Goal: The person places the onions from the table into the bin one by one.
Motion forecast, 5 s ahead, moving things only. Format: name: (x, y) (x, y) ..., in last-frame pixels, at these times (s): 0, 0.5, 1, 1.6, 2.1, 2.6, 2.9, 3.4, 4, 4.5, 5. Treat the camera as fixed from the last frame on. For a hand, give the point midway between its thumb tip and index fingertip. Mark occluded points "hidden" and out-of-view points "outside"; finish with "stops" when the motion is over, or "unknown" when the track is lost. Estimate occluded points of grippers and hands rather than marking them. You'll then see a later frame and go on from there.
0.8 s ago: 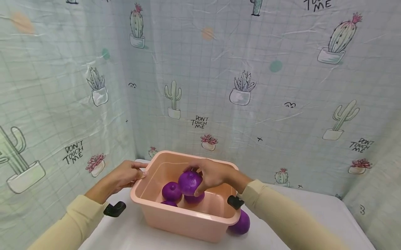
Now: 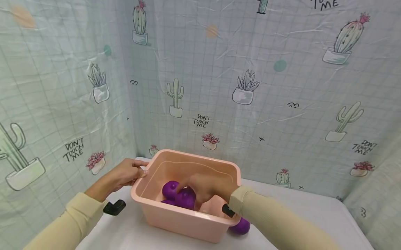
purple onion: (185, 199) (186, 204) (197, 208) stops
purple onion: (241, 226) (241, 226) (241, 226) (241, 226) (241, 226) (243, 223) (244, 224) (254, 222) (265, 222) (264, 218) (252, 205)
right hand: (184, 204) (186, 209) (184, 197) (230, 179) (245, 206) (236, 224) (238, 225) (249, 224) (261, 224) (260, 221) (248, 208)

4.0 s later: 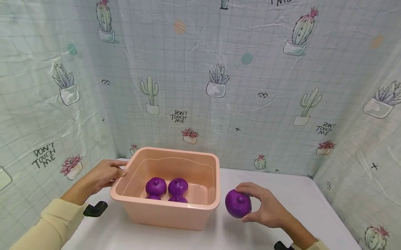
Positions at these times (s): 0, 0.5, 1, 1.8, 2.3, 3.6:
purple onion: (238, 203) (236, 199) (223, 189) (203, 176) (198, 172) (196, 182)
right hand: (236, 207) (234, 203) (223, 193) (202, 180) (194, 175) (192, 188)

